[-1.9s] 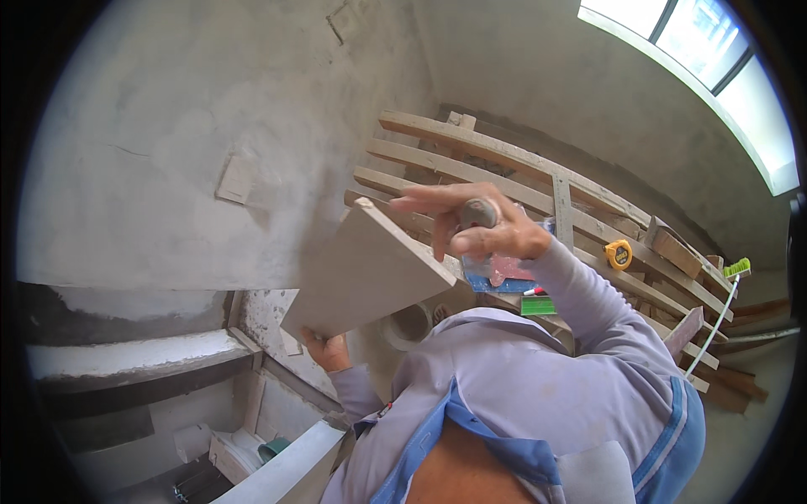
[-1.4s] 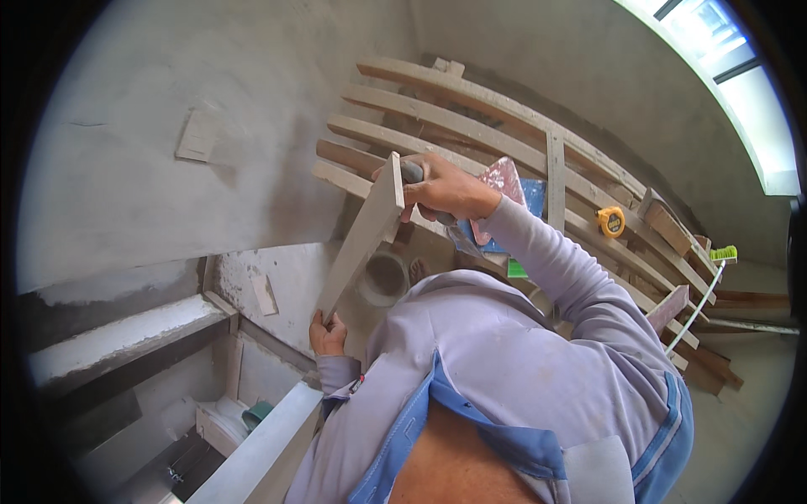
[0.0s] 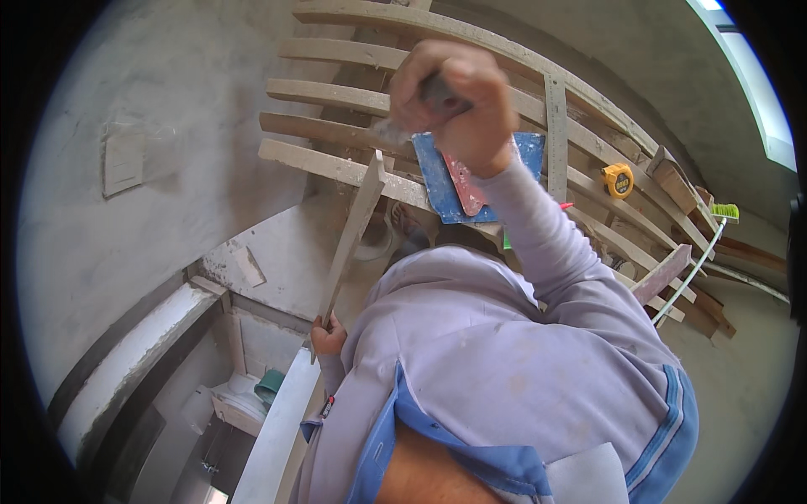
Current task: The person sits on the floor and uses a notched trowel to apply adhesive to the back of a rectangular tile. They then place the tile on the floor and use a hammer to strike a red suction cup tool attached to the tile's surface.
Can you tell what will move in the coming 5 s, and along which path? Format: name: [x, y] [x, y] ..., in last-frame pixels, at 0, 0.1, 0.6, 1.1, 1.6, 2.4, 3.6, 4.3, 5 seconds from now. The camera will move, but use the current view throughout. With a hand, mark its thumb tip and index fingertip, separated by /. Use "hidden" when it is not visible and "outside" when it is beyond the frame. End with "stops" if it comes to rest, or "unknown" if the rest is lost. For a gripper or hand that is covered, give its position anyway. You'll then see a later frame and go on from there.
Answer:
long beige rectangular tile: [349, 246] [352, 243] [281, 293] [144, 227] [207, 228] [153, 337] [160, 325] [190, 303] [221, 267]
putty knife with red and grey handle: [416, 111] [406, 132] [491, 92] [306, 303] [282, 83] [337, 131] [53, 329] [257, 115] [370, 12]
left hand: [339, 315]/[332, 320] [339, 316]/[332, 320] [224, 369]/[221, 348] [126, 227]/[99, 181] [241, 157]/[222, 136] unknown
right hand: [452, 66]/[411, 110] [402, 98]/[387, 129] [595, 13]/[533, 35] [251, 261]/[182, 290] [263, 137]/[281, 107] [242, 201]/[250, 179] unknown

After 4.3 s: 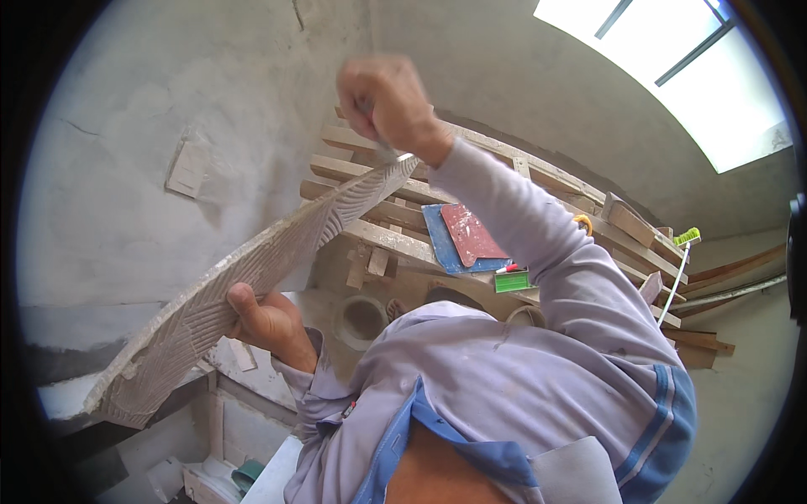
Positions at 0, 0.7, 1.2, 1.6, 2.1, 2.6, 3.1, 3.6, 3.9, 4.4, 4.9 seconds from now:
long beige rectangular tile: [246, 277] [285, 253] [288, 257] [286, 259] [278, 258] [256, 265] [198, 301] [202, 299] [234, 277] [297, 266] [297, 287]
putty knife with red and grey handle: [376, 132] [411, 107] [409, 109] [410, 96] [403, 108] [398, 127] [410, 141] [419, 153] [425, 160] [499, 197] [456, 179]
left hand: [229, 291]/[195, 273] [234, 309]/[184, 300] [227, 318]/[183, 301] [217, 331]/[188, 310] [214, 314]/[182, 293] [226, 296]/[198, 275] [224, 273]/[185, 271] [225, 276]/[193, 266] [206, 310]/[202, 272] [226, 348]/[232, 315] [235, 358]/[248, 323]
right hand: [349, 91]/[364, 105] [398, 70]/[404, 97] [381, 85]/[389, 88] [396, 57]/[402, 80] [384, 70]/[392, 92] [377, 94]/[387, 112] [45, 224]/[71, 194] [70, 164]/[73, 147] [391, 104]/[396, 101] [513, 144]/[509, 147] [470, 209]/[474, 186]

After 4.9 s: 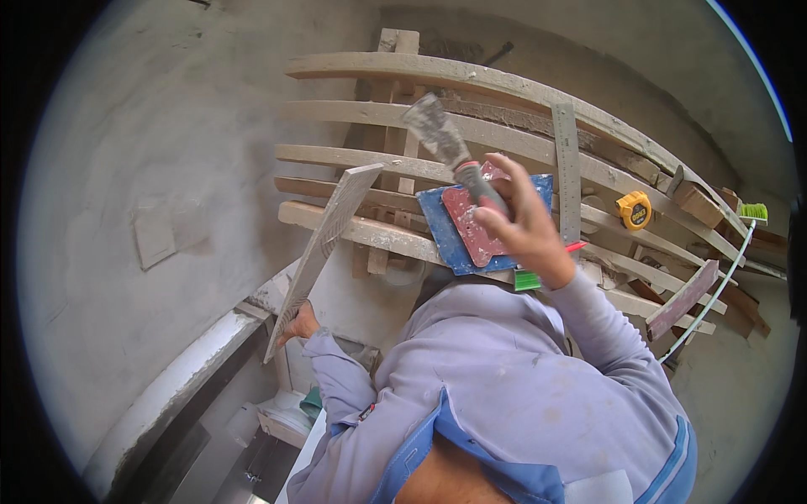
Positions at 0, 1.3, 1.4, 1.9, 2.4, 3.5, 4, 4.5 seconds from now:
long beige rectangular tile: [318, 252] [324, 281] [315, 287] [297, 267] [279, 275] [211, 299] [194, 305] [188, 438]
putty knife with red and grey handle: [460, 161] [415, 130] [407, 117] [434, 152] [383, 184] [171, 341] [86, 407] [166, 270]
left hand: [271, 343]/[277, 301] [261, 329]/[268, 328] [260, 351]/[265, 338] [229, 355]/[226, 315] [232, 348]/[237, 313] [177, 327]/[178, 297] [164, 322]/[168, 295] [158, 437]/[168, 431]
right hand: [480, 213]/[489, 165] [416, 180]/[419, 157] [424, 169]/[425, 144] [479, 149]/[440, 149] [426, 164]/[383, 180] [193, 330]/[173, 342] [95, 408]/[76, 404] [218, 323]/[218, 257]

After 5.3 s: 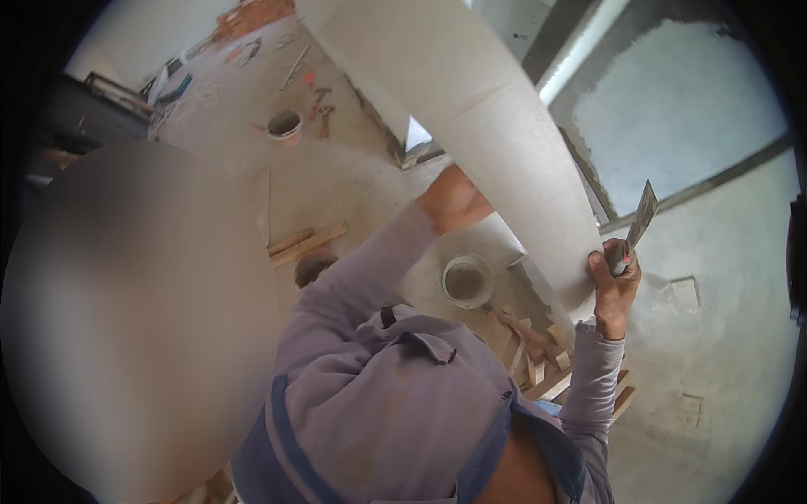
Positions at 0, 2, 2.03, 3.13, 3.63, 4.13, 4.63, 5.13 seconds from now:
long beige rectangular tile: [492, 132] [202, 81] [207, 77] [326, 135] [355, 153] [364, 163] [345, 151] [332, 155]
putty knife with red and grey handle: [633, 237] [354, 146] [353, 142] [354, 232] [381, 232] [387, 229] [374, 203] [362, 178]
left hand: [523, 175]/[545, 165] [210, 42]/[208, 46] [215, 41]/[214, 45] [332, 117]/[331, 119] [360, 140]/[358, 143] [368, 154]/[351, 159] [355, 152]/[336, 157] [344, 149]/[323, 155]
right hand: [594, 255]/[604, 250] [352, 133]/[352, 141] [348, 130]/[349, 138] [342, 206]/[350, 214] [368, 219]/[377, 219] [376, 221]/[384, 221] [362, 173]/[367, 175] [354, 166]/[359, 174]

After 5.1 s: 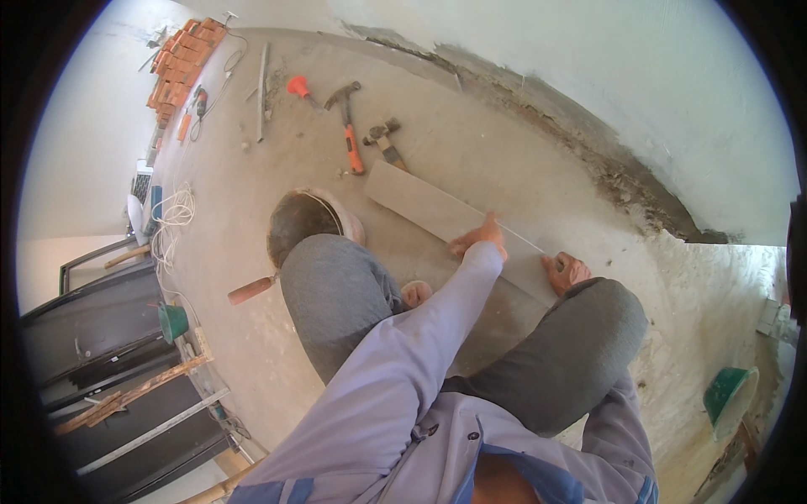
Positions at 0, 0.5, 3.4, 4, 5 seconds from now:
long beige rectangular tile: [464, 227] [459, 226] [504, 251] stops
putty knife with red and grey handle: [560, 265] hidden [617, 337] stops
claw hammer with orange handle: [348, 127] [348, 127] [400, 135] [672, 360] [658, 360]
chisel with red hand guard: [300, 88] hidden [415, 137] [671, 358] [656, 311]
left hand: [494, 212]/[449, 241] [309, 76]/[288, 90] [409, 135]/[419, 120] [654, 345]/[665, 335] [655, 298]/[658, 309]
right hand: [547, 258]/[558, 268] [545, 280]/[559, 269] [726, 216]/[723, 176] [686, 359]/[684, 340] [670, 339]/[670, 337]

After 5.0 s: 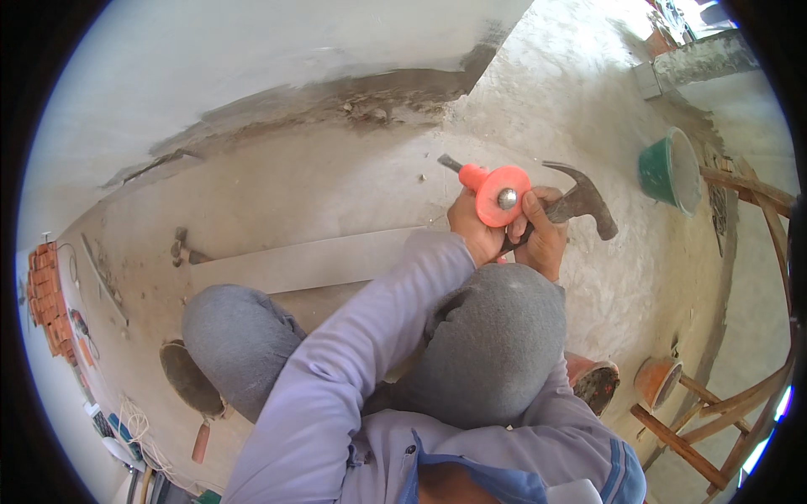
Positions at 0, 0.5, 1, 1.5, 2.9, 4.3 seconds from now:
claw hammer with orange handle: [549, 217] [593, 210] [587, 221] [567, 221] [580, 212] [526, 209]
chisel with red hand guard: [485, 185] [454, 154] [459, 141] [464, 121] [475, 115] [453, 140]
left hand: [480, 173]/[496, 177] [425, 130]/[447, 136] [433, 117]/[447, 125] [437, 102]/[450, 105] [443, 98]/[453, 98] [426, 115]/[443, 125]
right hand: [528, 196]/[528, 194] [629, 186]/[585, 158] [579, 223]/[567, 218] [562, 219]/[543, 216] [537, 204]/[537, 206] [538, 222]/[517, 230]

